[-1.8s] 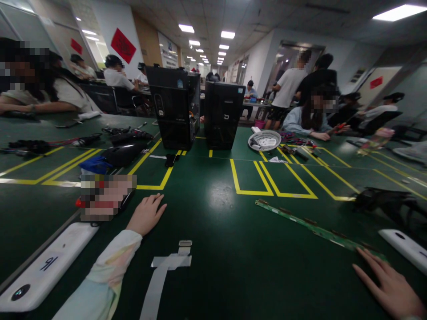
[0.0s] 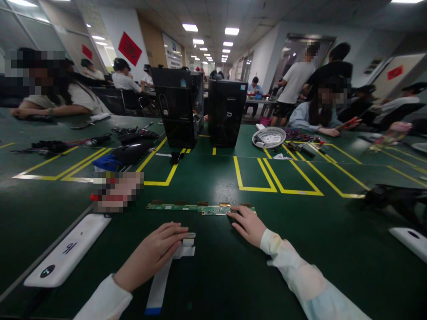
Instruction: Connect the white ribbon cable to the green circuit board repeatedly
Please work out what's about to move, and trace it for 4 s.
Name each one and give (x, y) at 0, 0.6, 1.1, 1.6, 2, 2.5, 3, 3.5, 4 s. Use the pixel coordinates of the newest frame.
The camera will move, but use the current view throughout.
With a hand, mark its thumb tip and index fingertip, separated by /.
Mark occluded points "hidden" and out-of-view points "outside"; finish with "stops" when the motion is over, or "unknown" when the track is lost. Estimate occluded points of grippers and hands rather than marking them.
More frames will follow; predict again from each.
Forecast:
white ribbon cable: (164, 269) (200, 252) (209, 243) stops
left hand: (179, 242)/(190, 231) (217, 254)/(224, 237) (225, 244)/(228, 225) (225, 245)/(227, 225) (224, 242)/(225, 226) (225, 245)/(225, 226) stops

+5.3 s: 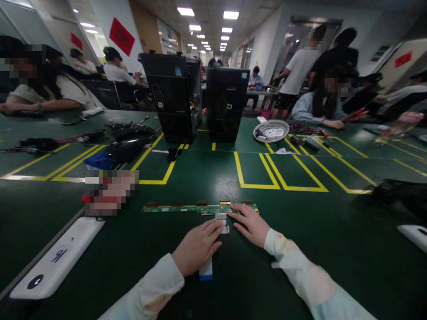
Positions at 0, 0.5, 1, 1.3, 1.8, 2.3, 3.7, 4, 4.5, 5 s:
long green circuit board: (199, 209) (200, 209) (200, 209) (201, 209) (200, 209) (201, 208) (201, 208) (202, 210) (201, 210) (211, 215)
white ribbon cable: (207, 244) (207, 245) (208, 244) (208, 244) (208, 244) (208, 244) (208, 242) (207, 242) (207, 242) (218, 250)
left hand: (220, 243)/(225, 227) (223, 246)/(226, 225) (224, 245)/(227, 224) (226, 244)/(228, 223) (225, 244)/(226, 223) (225, 243)/(227, 222) (223, 236)/(226, 216) (180, 198)/(181, 187) (162, 194)/(164, 191) (161, 194)/(163, 191)
right hand: (235, 224)/(227, 213) (235, 224)/(227, 213) (237, 223)/(227, 214) (237, 223)/(227, 214) (239, 222)/(228, 214) (239, 223)/(228, 214) (241, 221)/(229, 213) (241, 220)/(229, 212) (236, 226)/(225, 217) (241, 244)/(230, 227)

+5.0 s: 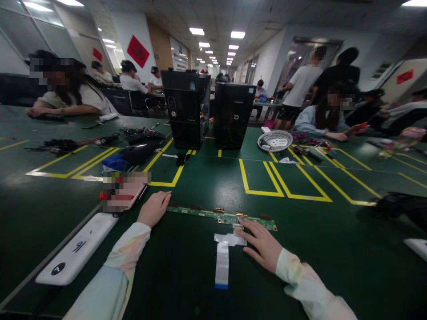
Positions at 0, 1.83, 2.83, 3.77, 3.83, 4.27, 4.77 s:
long green circuit board: (219, 216) (370, 227) (370, 227) (370, 227) (370, 227) (362, 219) (355, 224)
white ribbon cable: (223, 252) (355, 242) (194, 260) (184, 264) stops
right hand: (246, 248)/(236, 231) (366, 246)/(375, 247) (217, 250)/(208, 238) (269, 208)/(266, 198) (288, 203)/(287, 194) (351, 217)/(366, 219) (354, 221)/(361, 223)

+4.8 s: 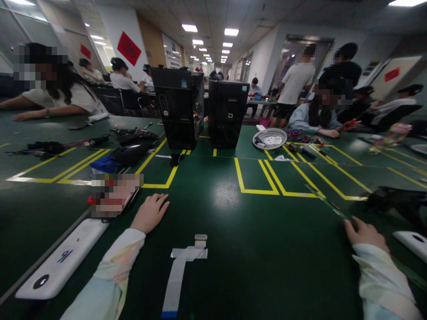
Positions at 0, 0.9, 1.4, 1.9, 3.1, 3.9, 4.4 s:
long green circuit board: (347, 219) (328, 223) (322, 223) (280, 211) (200, 209) stops
left hand: (168, 203)/(168, 194) (169, 203)/(167, 194) (169, 203)/(168, 194) (169, 203)/(168, 194) (168, 201)/(168, 196) (166, 202)/(168, 195) (197, 265)/(210, 250)
right hand: (346, 216)/(353, 218) (323, 220)/(321, 210) (351, 225)/(366, 227) (326, 220)/(332, 215) (247, 212)/(245, 201) (235, 223)/(226, 215) (235, 224)/(226, 216)

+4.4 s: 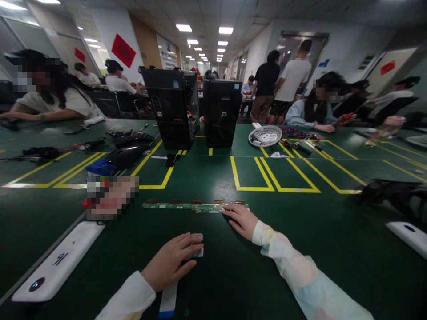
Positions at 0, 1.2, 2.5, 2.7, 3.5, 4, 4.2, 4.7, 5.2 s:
white ribbon cable: (175, 268) (204, 243) (205, 241) (205, 241) (205, 240) (205, 238) stops
left hand: (193, 263)/(206, 248) (226, 246)/(226, 227) (228, 244)/(226, 223) (228, 243)/(226, 222) (226, 239)/(227, 220) (228, 240)/(226, 220) (229, 239)/(226, 219) (177, 197)/(177, 189) (161, 195)/(162, 192)

